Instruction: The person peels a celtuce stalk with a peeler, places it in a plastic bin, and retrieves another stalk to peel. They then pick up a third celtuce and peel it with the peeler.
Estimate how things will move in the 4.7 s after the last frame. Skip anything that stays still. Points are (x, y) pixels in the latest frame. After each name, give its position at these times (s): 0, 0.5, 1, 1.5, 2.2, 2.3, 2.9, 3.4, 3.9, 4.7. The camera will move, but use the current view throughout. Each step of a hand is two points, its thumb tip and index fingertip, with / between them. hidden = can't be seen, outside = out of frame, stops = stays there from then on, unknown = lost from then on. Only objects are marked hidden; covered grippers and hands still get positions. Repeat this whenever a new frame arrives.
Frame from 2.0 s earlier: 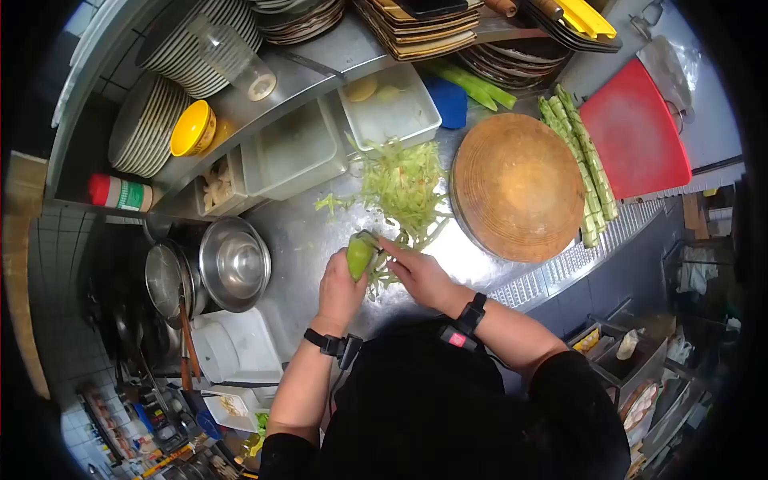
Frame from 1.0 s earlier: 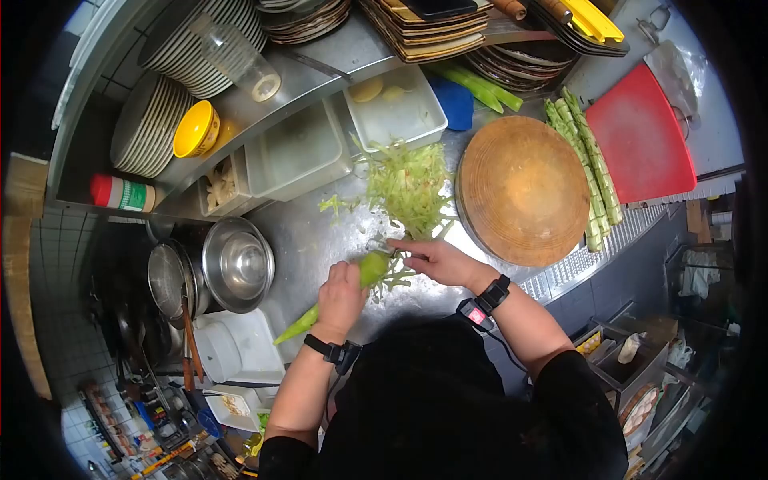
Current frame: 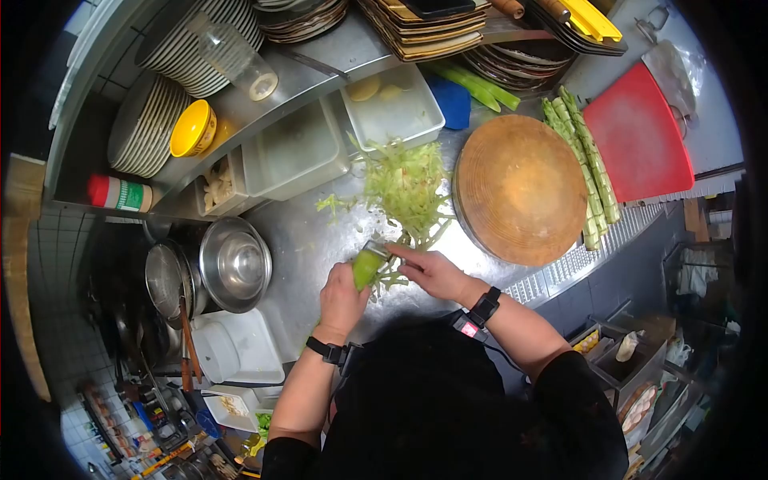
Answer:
peeled celtuce stalk: (361, 271) (357, 264) (358, 259) (358, 260) (356, 262) (359, 263) (345, 260) (329, 237) (318, 237) (274, 232)
metal peeler: (382, 250) (380, 239) (373, 245) (381, 248) (382, 237) (375, 243) (412, 213) (513, 173) stops
left hand: (365, 286)/(354, 267) (363, 277)/(350, 265) (363, 272)/(349, 262) (366, 277)/(350, 266) (362, 277)/(347, 264) (363, 279)/(348, 265) (353, 275)/(338, 258) (341, 249)/(323, 228) (309, 264)/(280, 237) (288, 291)/(276, 256)
right hand: (401, 272)/(388, 246) (394, 265)/(390, 235) (388, 271)/(382, 242) (391, 266)/(385, 244) (401, 259)/(394, 235) (395, 262)/(385, 240) (426, 241)/(420, 216) (419, 240)/(427, 213) (309, 255)/(307, 250) (267, 251)/(275, 258)

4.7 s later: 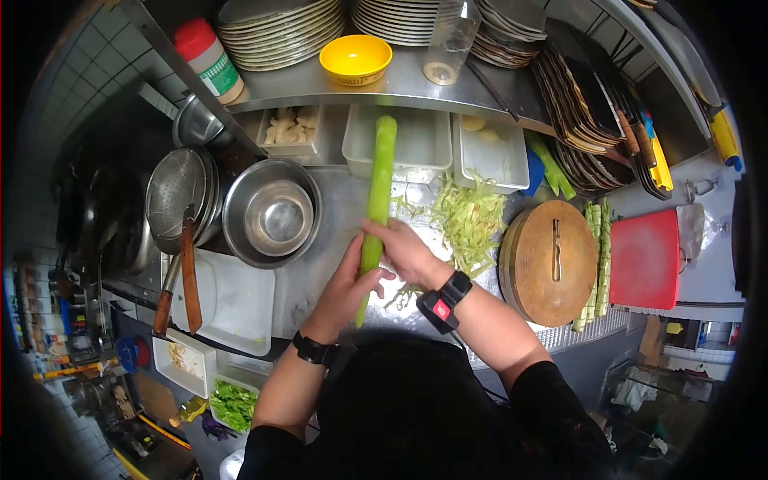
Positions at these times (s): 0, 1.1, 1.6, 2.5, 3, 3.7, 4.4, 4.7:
peeled celtuce stalk: (377, 206) (399, 143) (400, 144) (404, 140) (426, 141) (438, 185) (363, 250) (350, 257)
left hand: (380, 272)/(372, 231) (328, 318)/(329, 293) (319, 317)/(322, 295) (318, 320)/(320, 298) (321, 326)/(322, 303) (365, 291)/(365, 267) (392, 258)/(386, 250) (383, 266)/(378, 256)
right hand: (365, 221)/(363, 232) (408, 152)/(386, 170) (409, 229)/(403, 215) (397, 145)/(405, 154) (427, 133)/(419, 143) (469, 235)/(452, 237) (442, 309)/(432, 306) (437, 306)/(424, 310)

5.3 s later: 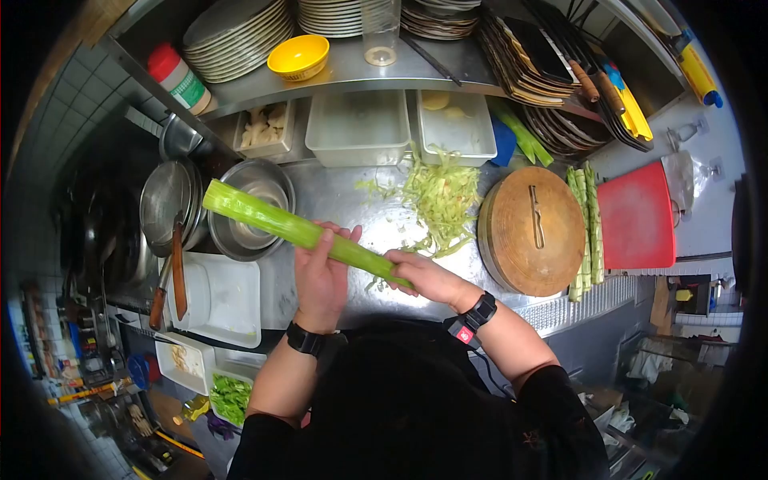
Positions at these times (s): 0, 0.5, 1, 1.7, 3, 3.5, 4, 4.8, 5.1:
peeled celtuce stalk: (300, 232) (298, 232) (298, 223) (325, 200) (362, 119) stops
short peeled celtuce tip: hidden hidden hidden (402, 249) (390, 120) (389, 100) (389, 100) hidden hidden
pile of celtuce peelings: (442, 200) (442, 200) (442, 200) (442, 200) (442, 200) (442, 200) (440, 204) (482, 204) (482, 204)
left hand: (329, 234)/(322, 224) (310, 231)/(316, 221) (310, 225)/(325, 222) (351, 230)/(340, 213) (349, 284)/(349, 266) (363, 303)/(359, 293) (416, 269)/(417, 256) (456, 149)/(448, 154) (436, 155)/(433, 158)
right hand: (393, 270)/(382, 276) (375, 290)/(378, 283) (373, 307)/(374, 289) (385, 278)/(396, 255) (416, 123)/(421, 124) (506, 241)/(513, 222) (547, 332)/(556, 320) (606, 321)/(609, 314) (602, 302)/(604, 298)

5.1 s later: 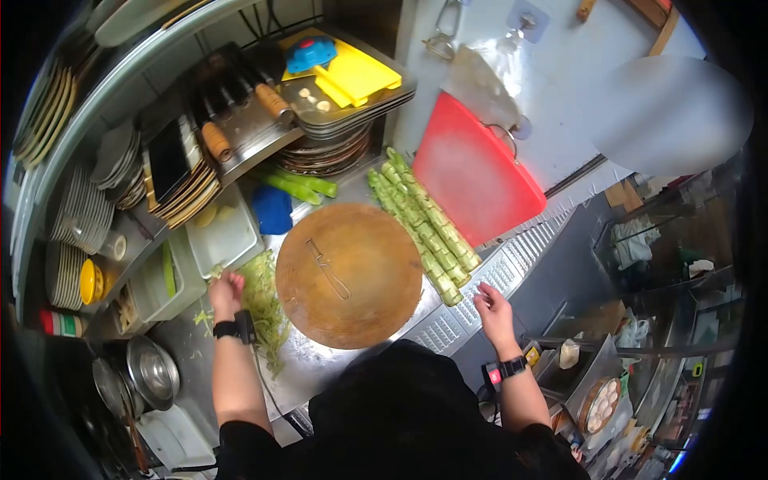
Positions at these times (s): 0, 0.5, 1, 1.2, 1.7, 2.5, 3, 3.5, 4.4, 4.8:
metal peeler: (328, 269) (328, 269) (328, 269) (328, 269) (328, 269) (328, 269) (320, 261) (322, 279) (231, 361) (220, 359)
celtuce stalk with knobbly skin: (433, 210) (433, 210) (417, 208) (422, 212) (279, 353) (196, 387) (250, 349) (226, 368) (219, 389) (220, 385)
left hand: (223, 267)/(225, 269) (259, 324)/(239, 321) (271, 348)/(257, 342) (274, 346)/(262, 336) (287, 393)/(283, 372) (232, 425)/(203, 408) (276, 400)/(249, 373) (243, 426)/(229, 402) (235, 430)/(217, 408) (236, 430)/(221, 410)
right hand: (475, 298)/(480, 287) (462, 257)/(468, 239) (443, 264)/(442, 255) (452, 286)/(445, 270) (361, 402)/(348, 380) (260, 350)/(260, 332) (328, 284)/(328, 264) (324, 293)/(319, 280) (244, 376)/(229, 361) (236, 373)/(218, 360)

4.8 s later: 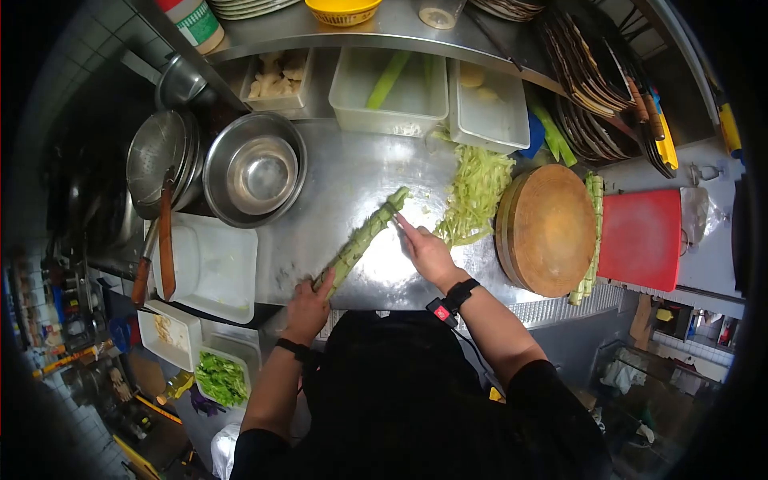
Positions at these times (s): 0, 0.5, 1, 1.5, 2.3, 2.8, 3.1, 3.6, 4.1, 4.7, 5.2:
metal peeler: (395, 215) (423, 189) (380, 231) (362, 251) (430, 186) (395, 236) (411, 210) (370, 252) (428, 192) (435, 198) (373, 253)
left hand: (324, 301)/(332, 270) (323, 301)/(335, 274) (328, 309)/(342, 276) (326, 310)/(336, 270) (317, 304)/(342, 278) (316, 303)/(346, 281) (321, 302)/(346, 281) (329, 309)/(337, 271) stops
right hand: (408, 242)/(400, 215) (433, 209)/(427, 183) (400, 255)/(387, 232) (393, 269)/(365, 250) (438, 212)/(436, 185) (411, 250)/(399, 228) (420, 234)/(416, 209) (399, 270)/(375, 248) (437, 224)/(430, 196) (437, 222)/(436, 199) (393, 269)/(379, 251)

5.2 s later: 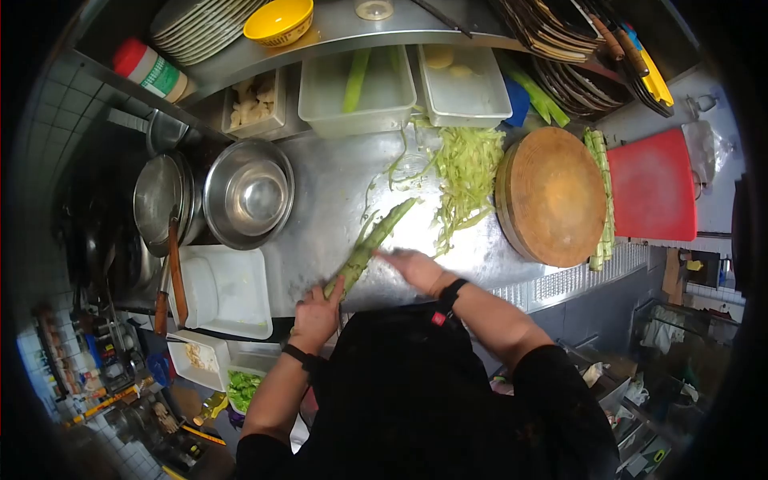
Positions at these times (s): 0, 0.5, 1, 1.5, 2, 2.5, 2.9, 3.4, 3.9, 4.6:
metal peeler: (373, 252) (381, 237) (392, 212) (433, 183) (357, 251) (397, 202) (417, 190) (355, 253) (388, 212) (371, 233)
right hand: (396, 265)/(379, 249) (395, 258)/(385, 237) (405, 238)/(400, 213) (434, 209)/(430, 186) (380, 266)/(362, 249) (406, 227)/(401, 202) (423, 214)/(417, 192) (381, 269)/(359, 251) (401, 236)/(392, 211) (390, 251)/(372, 232)

